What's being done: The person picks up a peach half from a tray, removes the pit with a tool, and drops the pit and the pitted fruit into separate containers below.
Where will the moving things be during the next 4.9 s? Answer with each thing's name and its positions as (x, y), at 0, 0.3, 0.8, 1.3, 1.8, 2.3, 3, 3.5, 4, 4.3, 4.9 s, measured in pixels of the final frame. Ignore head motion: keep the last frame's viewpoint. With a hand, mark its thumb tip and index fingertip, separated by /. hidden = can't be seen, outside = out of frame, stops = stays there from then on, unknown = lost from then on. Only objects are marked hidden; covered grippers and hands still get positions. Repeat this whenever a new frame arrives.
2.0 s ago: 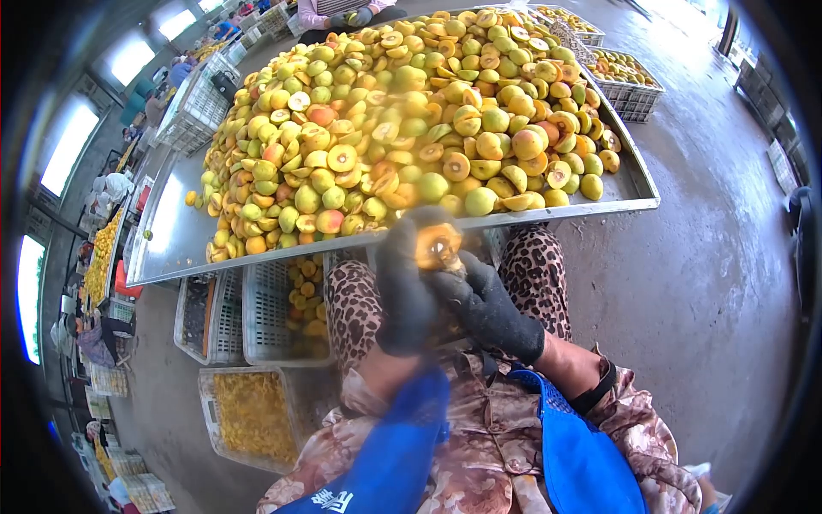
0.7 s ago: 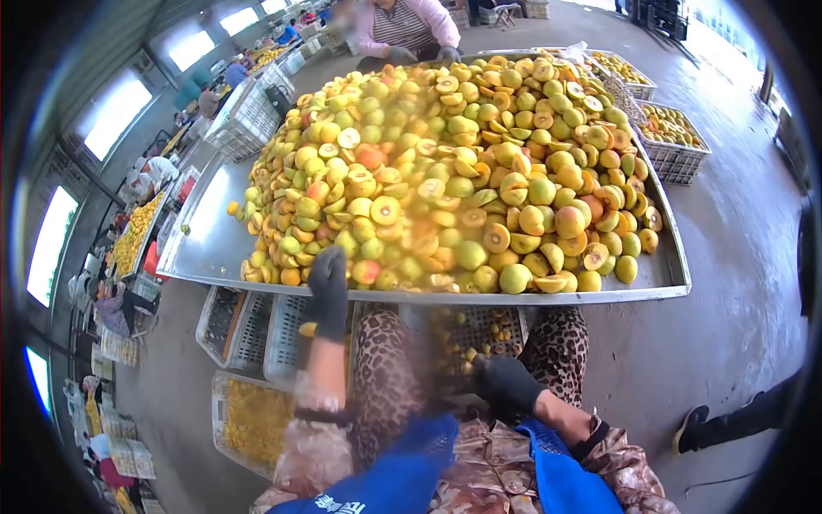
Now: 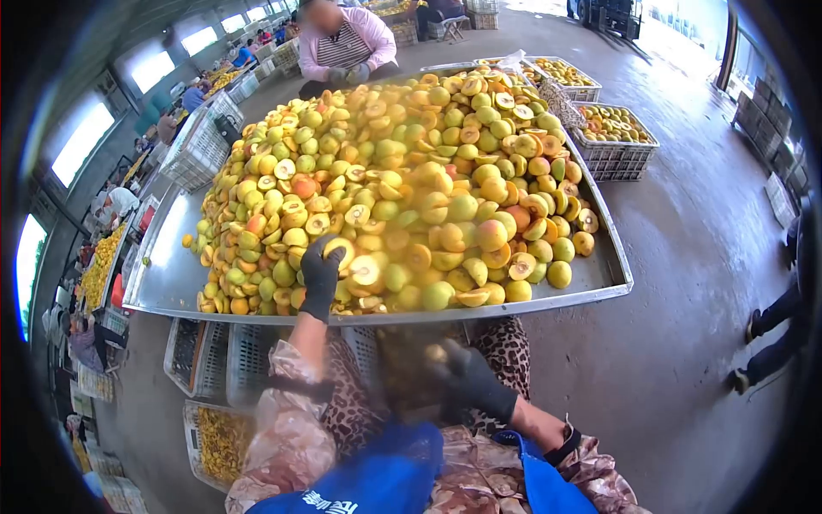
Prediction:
pitting tool: (437, 353) (440, 330) (382, 345) (379, 336) (380, 354) (385, 359) (368, 384) (415, 379) (395, 323) (387, 324) (394, 346)
peach half: (338, 252) (418, 298) (352, 338) (350, 329) (362, 347) (363, 344) (342, 376) hidden hidden hidden hidden
peach half: hidden hidden hidden hidden hidden hidden hidden hidden (359, 289) (369, 310) (378, 330)
left hand: (340, 250)/(335, 239) (389, 286)/(412, 278) (316, 315)/(360, 318) (318, 320)/(352, 302) (337, 312)/(370, 328) (326, 319)/(371, 327) (315, 341)/(355, 366) (407, 265)/(399, 229) (354, 289)/(363, 268) (334, 292)/(369, 284) (356, 311)/(383, 315)
right hand: (427, 364)/(438, 358) (427, 345)/(430, 330) (367, 359)/(375, 335) (371, 347)/(369, 343) (372, 374)/(380, 355) (372, 370)/(373, 355) (368, 405)/(358, 391) (409, 396)/(423, 384) (380, 337)/(394, 321) (372, 338)/(382, 315) (376, 361)/(381, 333)

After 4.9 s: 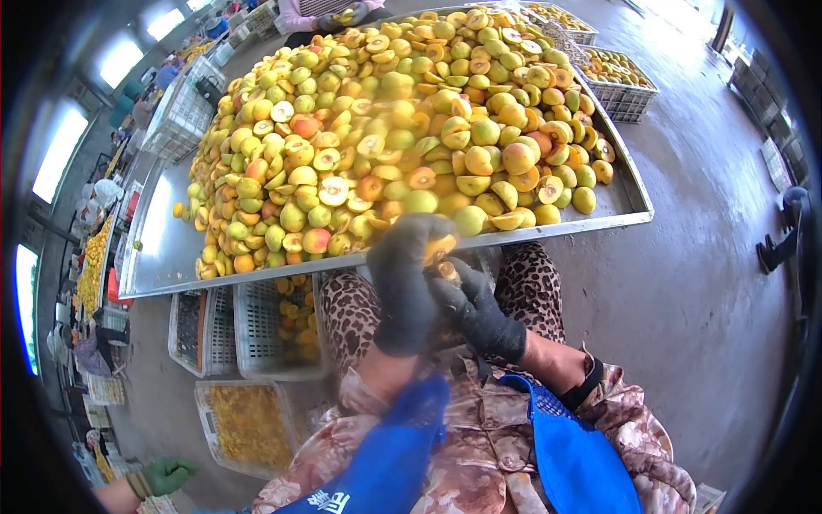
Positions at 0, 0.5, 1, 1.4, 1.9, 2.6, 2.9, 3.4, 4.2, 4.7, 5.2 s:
pitting tool: (444, 270) (454, 280) (432, 306) (440, 322) (474, 261) (471, 279) (470, 287) (461, 275) (462, 275) (468, 293) (458, 298)
peach half: (438, 247) (455, 260) (428, 291) hidden hidden hidden hidden hidden hidden hidden hidden
peach half: (334, 191) (334, 191) (334, 191) (334, 191) (371, 194) (473, 267) (452, 248) (442, 261) (463, 252) (480, 270) (441, 301)
left hand: (413, 225)/(439, 230) (419, 230)/(448, 251) (412, 251)/(433, 285) (310, 233)/(294, 217) (373, 218)/(372, 186) (465, 268)/(476, 248) (417, 234)/(443, 222) (400, 241)/(439, 229) (437, 227)/(464, 231) (467, 233)/(476, 252) (418, 244)/(451, 278)
right hand: (428, 289)/(426, 258) (442, 304)/(433, 268) (429, 334)/(414, 313) (448, 332)/(449, 320) (458, 264)/(451, 265) (474, 281)/(478, 265) (458, 310)/(462, 284) (451, 298)/(453, 280) (443, 286)/(440, 282) (440, 299)/(435, 285) (442, 346)/(422, 323)

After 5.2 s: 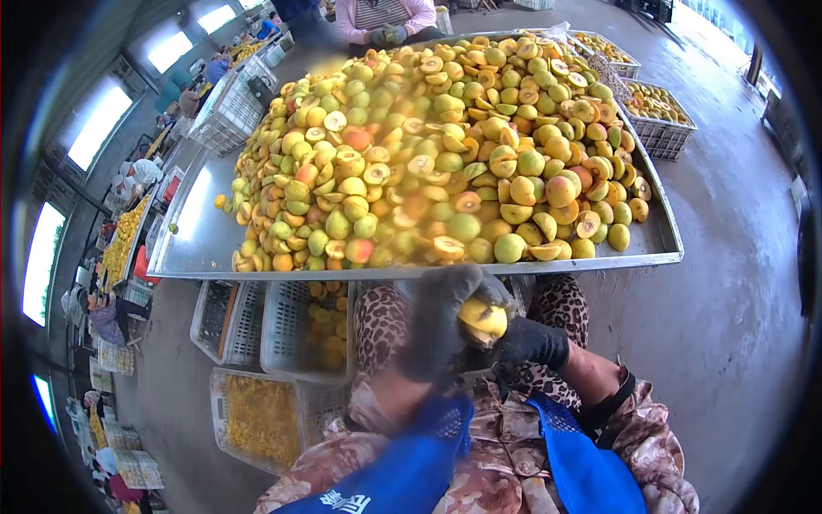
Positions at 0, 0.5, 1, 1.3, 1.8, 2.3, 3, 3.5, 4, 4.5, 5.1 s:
pitting tool: (495, 320) (484, 324) (475, 307) (470, 298) (464, 286) (469, 294) (485, 299) (476, 301) (492, 292) (486, 311) hidden
greenish peach half: hidden hidden hidden (386, 202) (437, 262) (465, 267) (463, 273) (462, 281) (471, 280) (473, 286) (467, 316)
left hand: (467, 264)/(492, 299) (366, 199)/(355, 186) (392, 192)/(382, 184) (386, 195)/(383, 188) (403, 240)/(438, 229) (431, 251)/(468, 246) (426, 252)/(459, 245) (434, 255)/(468, 262) (456, 257)/(473, 259) (470, 262)/(476, 279) (499, 291)/(497, 296)
right hand: (472, 364)/(456, 340) (472, 362)/(459, 346) (582, 475)/(503, 493) (587, 505)/(527, 512) (449, 307)/(448, 301) (460, 290)/(478, 271) (466, 305)/(475, 275) (457, 307)/(461, 298) (469, 300)/(472, 302) (458, 330)/(453, 327) (457, 344)/(456, 326)

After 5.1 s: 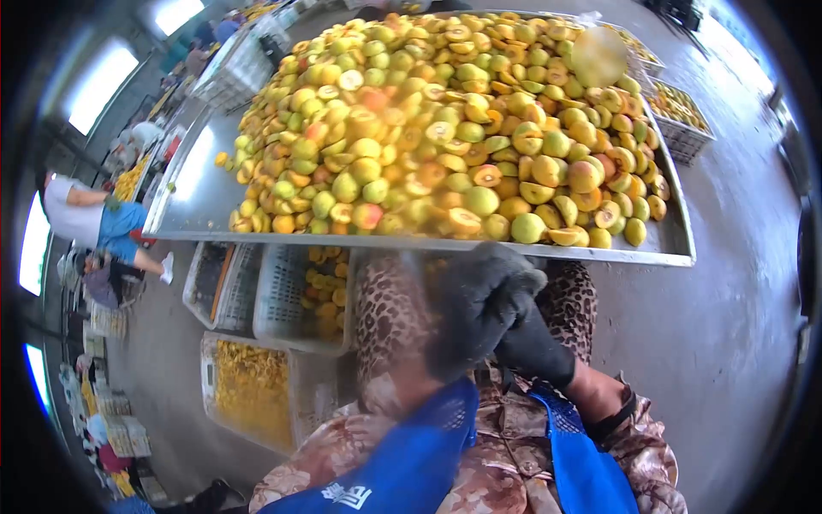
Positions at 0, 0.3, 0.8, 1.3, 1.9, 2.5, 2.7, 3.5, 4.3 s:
pitting tool: hidden hidden hidden hidden (598, 226) (553, 215) (564, 213) (531, 246) (535, 295)
greenish peach half: (493, 298) (489, 317) hidden hidden hidden hidden hidden hidden hidden
peach half: hidden hidden hidden hidden hidden (520, 160) (540, 202) (537, 211) (567, 272)
left hand: (536, 275)/(529, 279) (479, 253)/(497, 288) (246, 278)/(252, 276) (477, 81)/(462, 49) (586, 145)/(589, 119) (506, 163)/(509, 138) (531, 200)/(537, 175) (516, 187)/(540, 191) (563, 219)/(570, 261)
right hand: (472, 326)/(471, 306) (495, 342)/(487, 323) (462, 320)/(455, 304) (557, 289)/(565, 286) (608, 231)/(615, 221) (534, 224)/(538, 220) (541, 217)/(544, 211) (512, 246)/(513, 251) (524, 269)/(515, 260)

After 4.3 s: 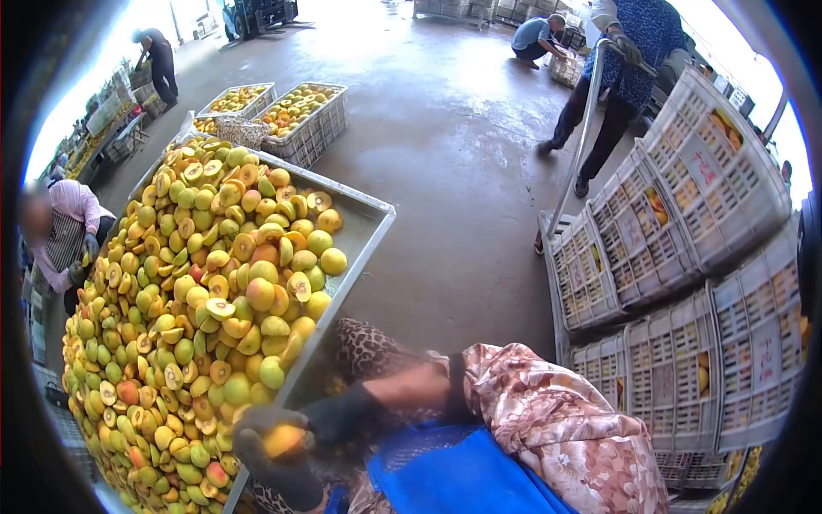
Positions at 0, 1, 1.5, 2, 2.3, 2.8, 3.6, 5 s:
pitting tool: (308, 439) (328, 407) (267, 408) (297, 431) (293, 423) (294, 441) hidden (283, 423)
peach half: hidden hidden (238, 415) (264, 439) (270, 426) (276, 451) outside hidden
left hand: (238, 432)/(281, 423) (231, 291)/(214, 290) (219, 420)/(221, 396) (224, 440)/(247, 416) (237, 437)/(254, 407) (268, 463)/(273, 439) outside (233, 448)/(234, 414)
right hand: (282, 441)/(273, 441) (336, 414)/(332, 402) (269, 428)/(265, 422) (296, 452)/(289, 447) (275, 429)/(287, 436) (294, 461)/(291, 458) (339, 439)/(340, 436) (290, 444)/(275, 427)

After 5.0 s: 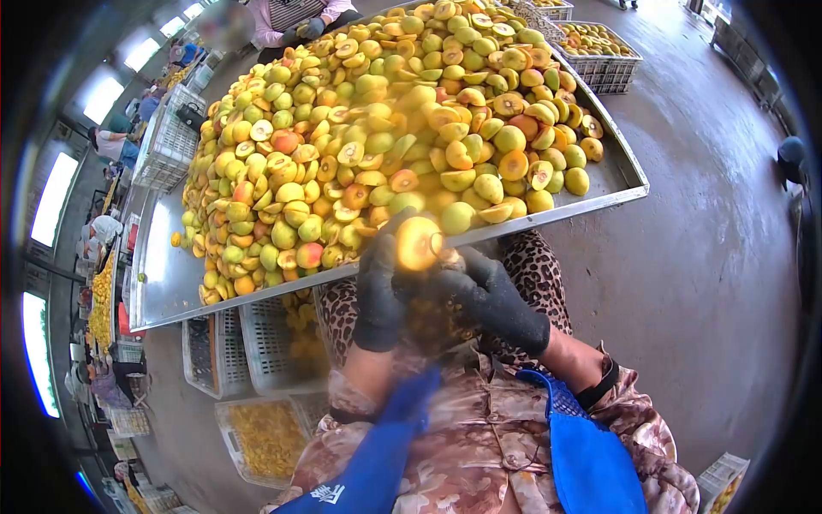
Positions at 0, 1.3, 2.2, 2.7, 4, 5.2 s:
pitting tool: (448, 257) (449, 273) (441, 321) hidden (478, 299) (451, 324)
peach half: (417, 243) (438, 258) (430, 306) (431, 339) hidden hidden
peach half: hidden hidden hidden hidden (436, 248) (422, 328)
left hand: (382, 237)/(409, 212) (387, 240)/(437, 236) (398, 268)/(435, 284) (384, 298)/(430, 319) (421, 256)/(426, 225) (364, 321)/(419, 284)
right hand: (438, 279)/(433, 255) (438, 298)/(437, 266) (434, 339)/(423, 328) (434, 365)/(419, 348) (470, 314)/(469, 313) (445, 345)/(440, 331)

